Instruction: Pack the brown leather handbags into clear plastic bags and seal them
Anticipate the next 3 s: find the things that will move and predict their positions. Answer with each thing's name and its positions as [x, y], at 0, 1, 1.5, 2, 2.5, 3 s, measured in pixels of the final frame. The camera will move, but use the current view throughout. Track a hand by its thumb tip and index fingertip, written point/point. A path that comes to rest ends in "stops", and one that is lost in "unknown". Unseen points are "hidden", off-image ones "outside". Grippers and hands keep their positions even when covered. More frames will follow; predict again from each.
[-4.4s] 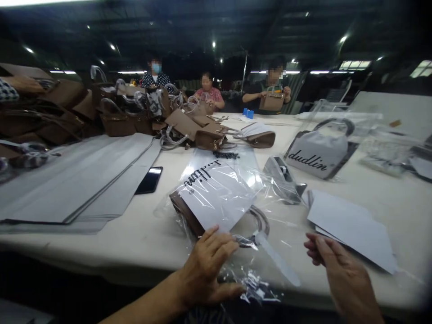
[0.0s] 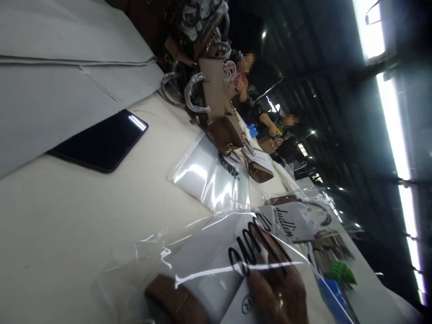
brown handbag in clear plastic bag with white card: [213, 265] [234, 303] [220, 294] [242, 299] outside outside
right hand: [252, 267]/[257, 235] outside outside outside outside outside

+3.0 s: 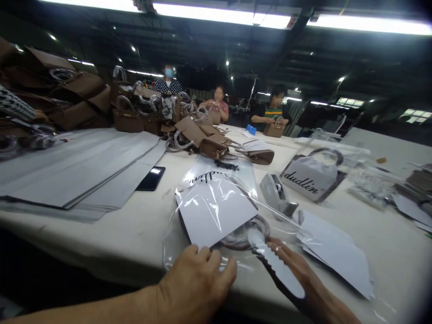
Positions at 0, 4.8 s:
brown handbag in clear plastic bag with white card: [216, 213] [222, 196]
left hand: [218, 280]/[235, 266] [232, 143]/[231, 139]
right hand: [274, 260]/[258, 250] [262, 223]/[236, 232]

